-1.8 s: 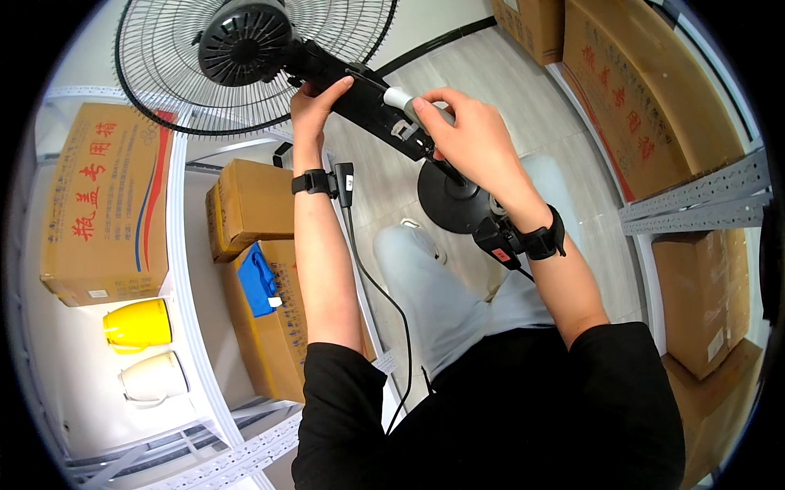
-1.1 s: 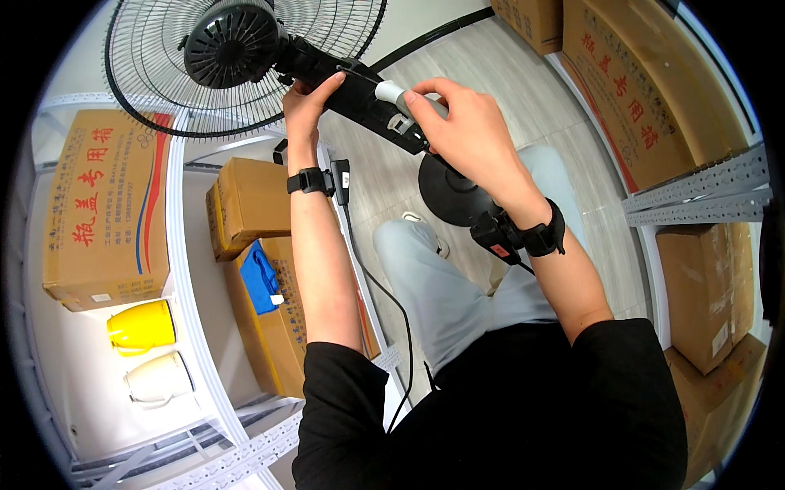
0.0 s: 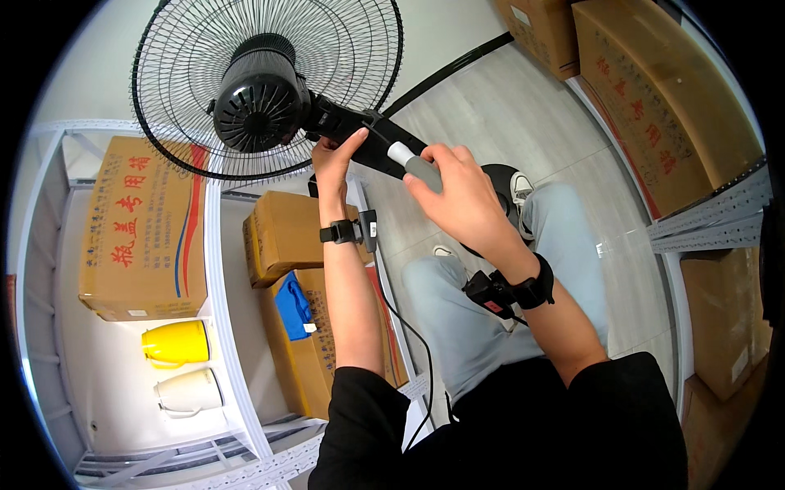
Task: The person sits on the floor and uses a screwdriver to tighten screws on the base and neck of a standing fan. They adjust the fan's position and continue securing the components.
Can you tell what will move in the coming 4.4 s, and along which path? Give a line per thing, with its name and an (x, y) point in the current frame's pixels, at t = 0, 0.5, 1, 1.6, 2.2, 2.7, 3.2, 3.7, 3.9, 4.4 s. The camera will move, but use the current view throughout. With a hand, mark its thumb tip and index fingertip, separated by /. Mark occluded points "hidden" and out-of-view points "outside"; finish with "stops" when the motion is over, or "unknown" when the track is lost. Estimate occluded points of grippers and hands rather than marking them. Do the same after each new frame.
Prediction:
right hand: (413, 177)/(429, 155) (411, 177)/(427, 151) (419, 172)/(426, 143) (419, 167)/(432, 139) (426, 170)/(441, 139) (422, 173)/(439, 140) (424, 173)/(441, 141) (423, 174)/(441, 142) (424, 177)/(443, 146) (416, 176)/(437, 143)

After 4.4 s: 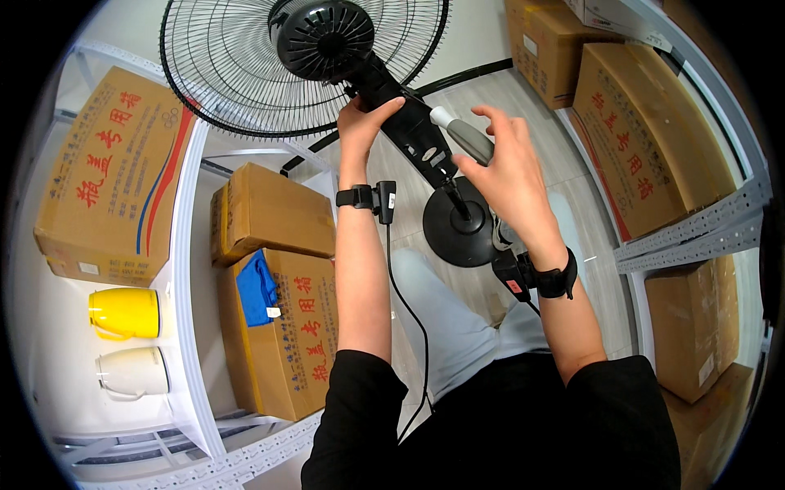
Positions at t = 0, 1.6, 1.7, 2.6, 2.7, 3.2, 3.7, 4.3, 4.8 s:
gray and white screwdriver: (442, 118) (437, 117) (438, 116) (436, 113) (436, 112) (436, 114) (436, 115) (474, 158) (472, 232)
left hand: (398, 102)/(383, 97) (398, 99)/(382, 94) (398, 99)/(382, 94) (398, 102)/(382, 96) (396, 101)/(380, 96) (397, 101)/(382, 95) (397, 100)/(382, 95) (373, 157)/(378, 160) (433, 217)/(440, 216)
right hand: (462, 144)/(483, 121) (456, 130)/(456, 126) (457, 128)/(455, 127) (452, 127)/(463, 103) (447, 122)/(454, 116) (447, 123)/(450, 120) (446, 128)/(451, 114) (483, 179)/(487, 165) (479, 239)/(478, 233)

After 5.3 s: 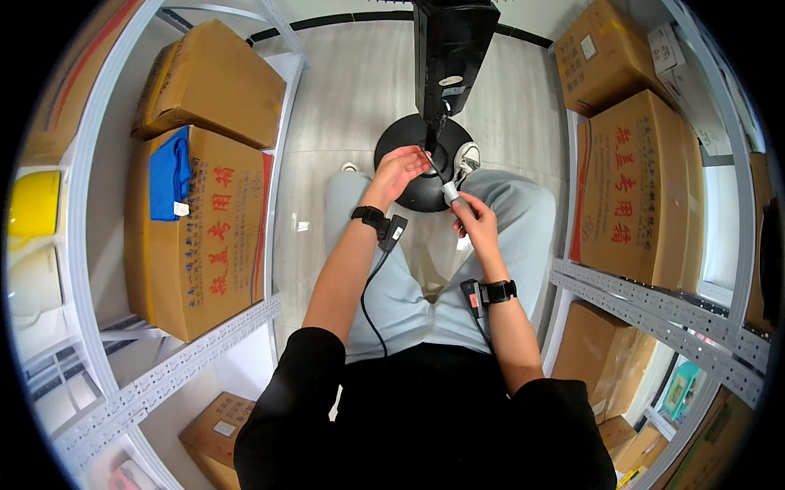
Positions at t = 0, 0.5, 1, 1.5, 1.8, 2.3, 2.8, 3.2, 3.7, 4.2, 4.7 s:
gray and white screwdriver: (450, 191) (470, 187) (485, 183) (488, 180) (482, 171) (479, 158) (470, 151) stops
left hand: (415, 153)/(420, 149) (435, 130)/(442, 131) (453, 126)/(460, 133) (464, 125)/(469, 133) (459, 120)/(466, 121) (455, 118)/(462, 118) (462, 128)/(467, 124) stops
right hand: (455, 204)/(455, 194) (473, 202)/(475, 192) (487, 197)/(489, 190) (490, 195)/(499, 183) (481, 184)/(489, 177) (480, 173)/(485, 166) (483, 158)/(472, 162) (481, 167)/(478, 169) stops

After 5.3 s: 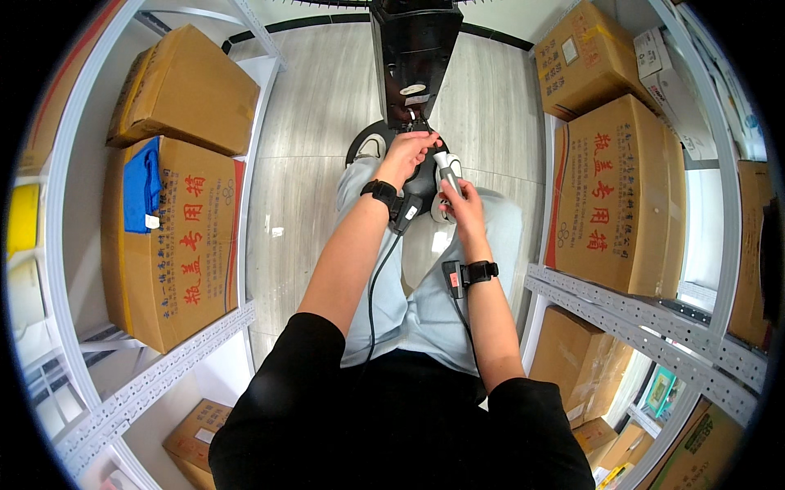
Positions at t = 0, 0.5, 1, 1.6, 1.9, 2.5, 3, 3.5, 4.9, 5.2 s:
black standing fan: (416, 47) (416, 47) (416, 47) (416, 47) (416, 47) (416, 47) (416, 47) (416, 47) (402, 55) (424, 53)
gray and white screwdriver: (442, 159) (441, 159) (441, 158) (438, 161) (439, 160) (441, 159) (438, 161) (443, 159) (425, 174) (422, 176)
left hand: (436, 135)/(437, 136) (435, 136)/(434, 137) (436, 136)/(435, 136) (435, 136)/(430, 136) (436, 136)/(435, 135) (436, 134)/(431, 133) (434, 133)/(432, 132) (435, 135)/(429, 131) (365, 86)/(376, 90) (379, 92)/(391, 98)
right hand: (450, 179)/(451, 180) (450, 179)/(447, 184) (450, 181)/(448, 180) (453, 182)/(450, 182) (453, 181)/(447, 182) (448, 183)/(449, 178) (443, 184)/(445, 177) (459, 177)/(452, 175) (425, 199)/(436, 187) (424, 198)/(432, 191)

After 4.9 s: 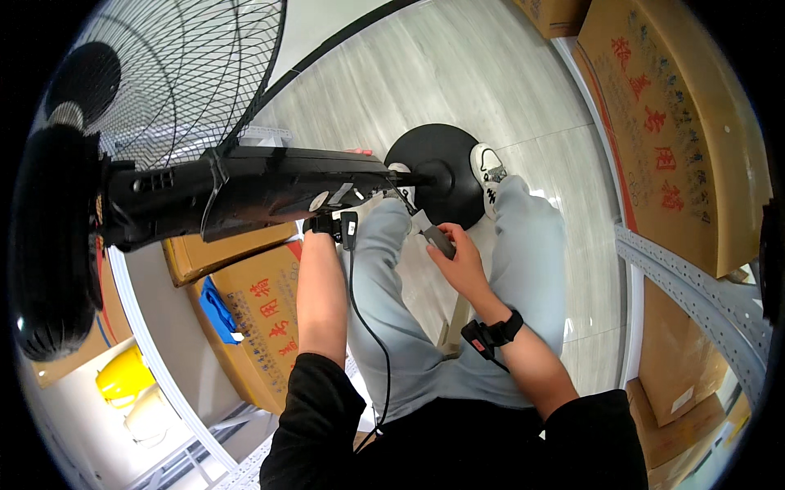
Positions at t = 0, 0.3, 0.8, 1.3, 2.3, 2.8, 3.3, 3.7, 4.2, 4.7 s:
left hand: (324, 158)/(338, 153) (337, 158)/(354, 153) unknown
right hand: (430, 249)/(440, 228) (429, 248)/(440, 231) (439, 229)/(434, 234) (436, 235)/(439, 229) (439, 231)/(440, 230) (435, 235)/(439, 232) (440, 230)/(442, 226) (441, 227)/(439, 228) (435, 229)/(431, 230) (429, 231)/(430, 232)

